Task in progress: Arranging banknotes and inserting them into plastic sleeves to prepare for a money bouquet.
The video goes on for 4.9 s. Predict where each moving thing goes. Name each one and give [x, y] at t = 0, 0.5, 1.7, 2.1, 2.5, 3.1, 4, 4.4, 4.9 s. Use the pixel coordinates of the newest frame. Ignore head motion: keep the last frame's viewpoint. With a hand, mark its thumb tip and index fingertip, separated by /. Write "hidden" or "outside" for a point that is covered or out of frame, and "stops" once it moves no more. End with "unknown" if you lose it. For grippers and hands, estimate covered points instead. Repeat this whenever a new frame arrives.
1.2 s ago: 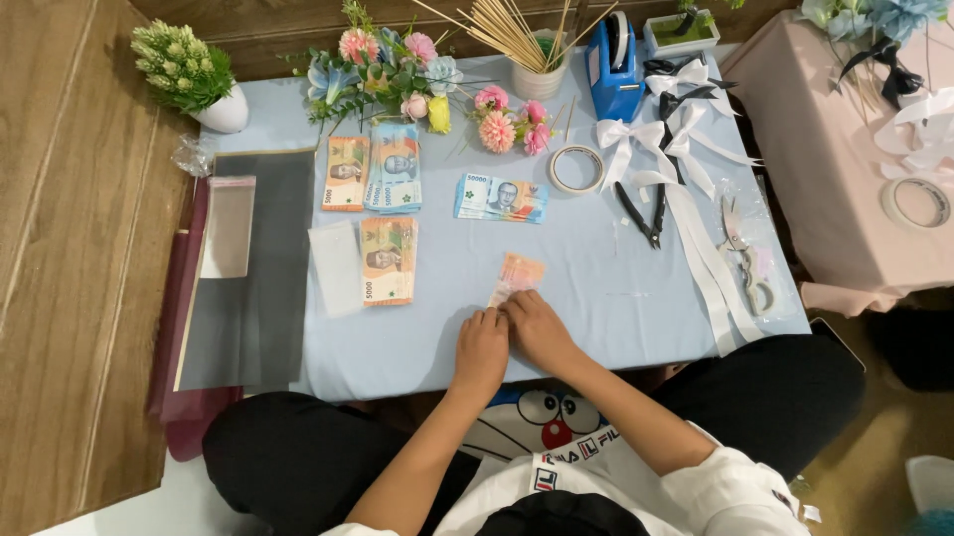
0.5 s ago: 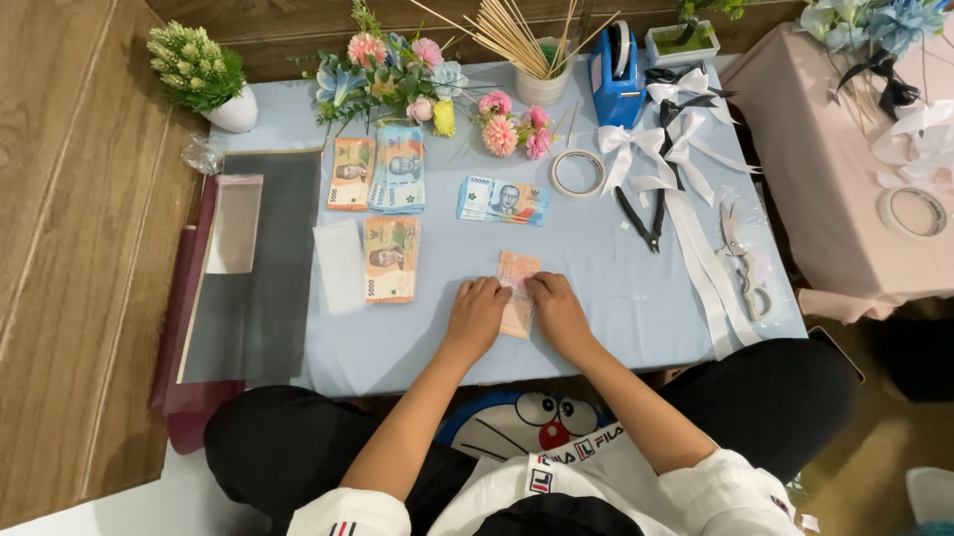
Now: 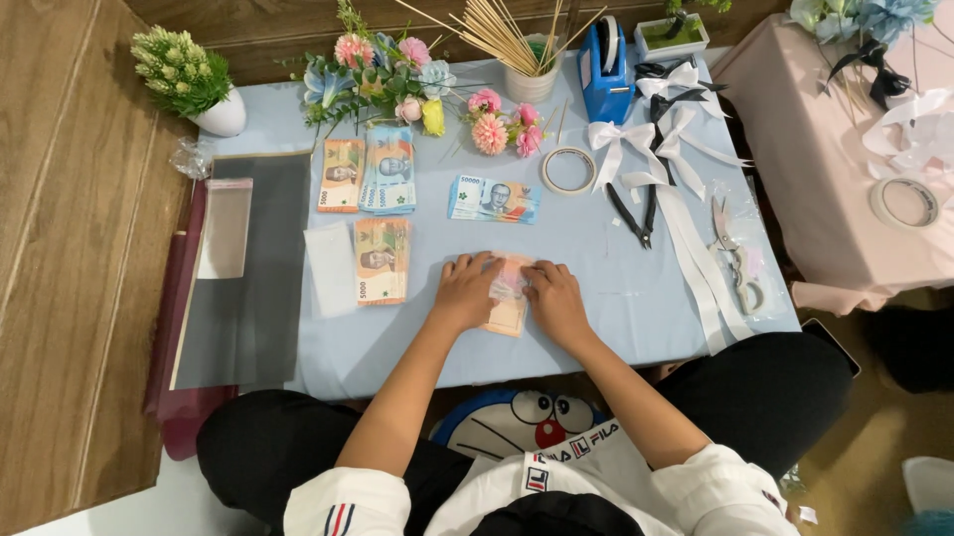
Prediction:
orange banknote in clear plastic sleeve: [507, 293] [506, 293] [504, 292] [505, 292] [504, 291] [503, 291] [490, 311] [483, 318] [487, 308]
left hand: [493, 302]/[500, 266] [497, 304]/[501, 264] [484, 274]/[494, 229] [482, 280]/[509, 254] [481, 282]/[506, 251] [501, 292]/[510, 255] [490, 307]/[458, 276] [482, 346]/[462, 295] [472, 315]/[468, 290]
right hand: [527, 289]/[525, 273] [524, 287]/[523, 272] [527, 278]/[534, 240] [528, 275]/[513, 250] [528, 277]/[511, 252] [525, 299]/[517, 264] [531, 288]/[540, 247] stops

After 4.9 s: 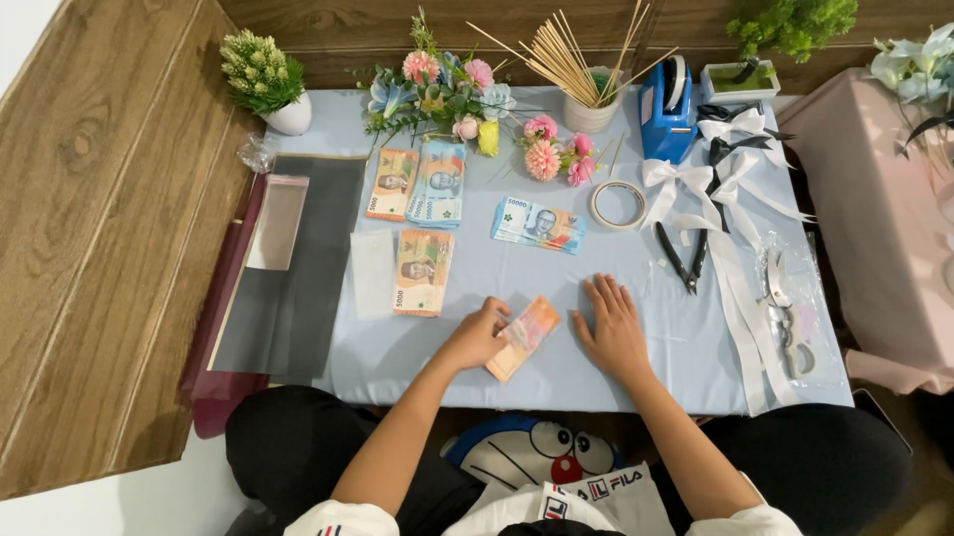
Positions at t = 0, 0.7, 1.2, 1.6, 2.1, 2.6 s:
orange banknote in clear plastic sleeve: [522, 338] [389, 181] [393, 188] stops
left hand: [505, 342]/[504, 316] [402, 190]/[398, 186] [604, 344]/[600, 327] [602, 348]/[606, 343] [615, 344]/[607, 324] [598, 351]/[601, 357]

